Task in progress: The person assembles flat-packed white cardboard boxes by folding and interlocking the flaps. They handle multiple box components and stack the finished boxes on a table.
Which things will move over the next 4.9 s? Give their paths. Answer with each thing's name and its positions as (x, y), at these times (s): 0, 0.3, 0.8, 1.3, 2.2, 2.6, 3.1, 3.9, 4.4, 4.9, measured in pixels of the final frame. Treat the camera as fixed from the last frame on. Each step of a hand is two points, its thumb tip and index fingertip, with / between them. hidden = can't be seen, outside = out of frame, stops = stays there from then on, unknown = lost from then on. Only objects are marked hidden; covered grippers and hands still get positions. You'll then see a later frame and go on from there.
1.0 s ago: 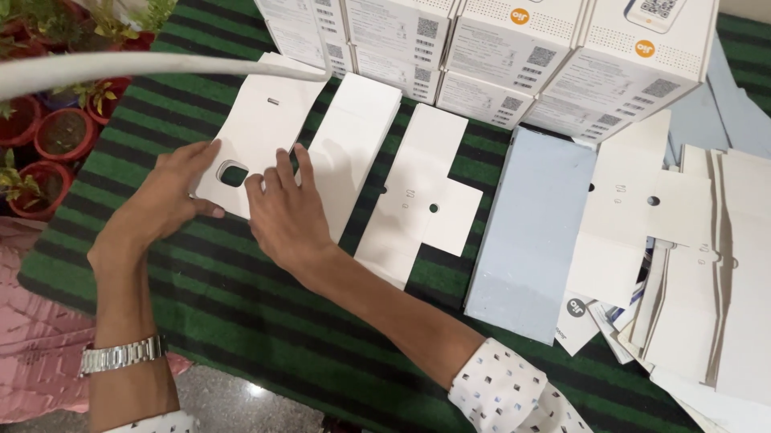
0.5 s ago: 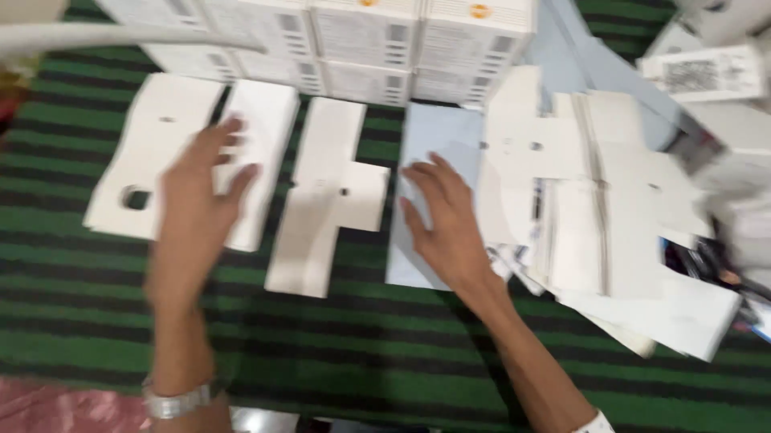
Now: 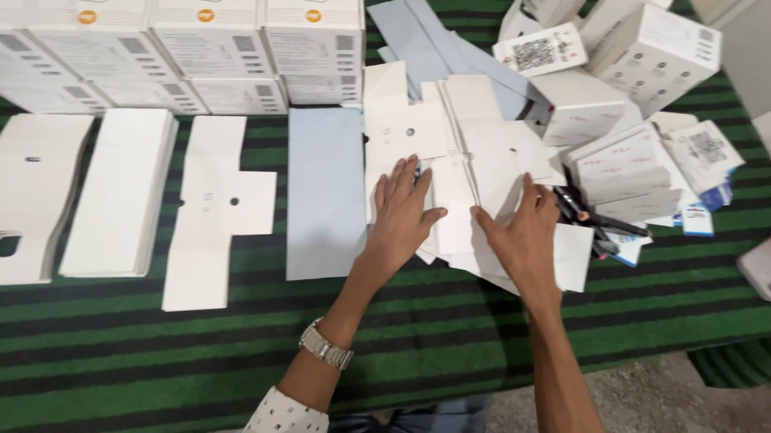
bunch of white T-shaped cardboard blanks: (494, 162) (499, 160) (436, 162) (440, 168) (442, 176) (450, 186) (428, 170) (384, 172) (374, 178) (415, 183)
white T-shaped cardboard blank: hidden hidden hidden hidden hidden hidden hidden (459, 156) (427, 128) (546, 122)
left hand: (444, 210)/(426, 173) (450, 212)/(437, 183) (416, 163)/(421, 147) (412, 161)/(410, 146) (390, 139)/(419, 148) (413, 159)/(422, 155) (415, 160)/(422, 146) (375, 154)/(379, 137) (369, 161)/(372, 138) (409, 163)/(414, 154)
right hand: (477, 213)/(533, 176) (503, 195)/(544, 164) (441, 234)/(486, 186) (481, 148)/(488, 148) (522, 147)/(527, 156) (503, 165)/(518, 174) (508, 144)/(504, 123) (473, 167)/(486, 145) (457, 145)/(463, 135) (596, 154)/(592, 128)

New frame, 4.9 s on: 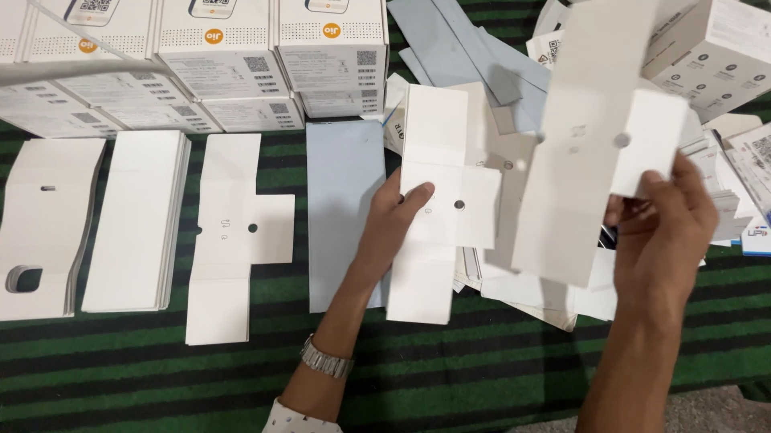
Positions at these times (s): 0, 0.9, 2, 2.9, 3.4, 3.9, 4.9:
bunch of white T-shaped cardboard blanks: (436, 202) (440, 192) (444, 194) (214, 233) (218, 222) (226, 220) (222, 227)
left hand: (431, 184)/(435, 171) (434, 185)/(434, 168) (433, 181)/(427, 161) (199, 217)/(176, 189) (206, 223)/(182, 191) (267, 267)/(204, 199) (426, 210)/(426, 177)
right hand: (646, 180)/(642, 149) (489, 211)/(508, 177) (490, 192)/(497, 165) (265, 233)/(283, 177) (263, 262)/(266, 175) (273, 263)/(270, 177) (451, 211)/(501, 155)

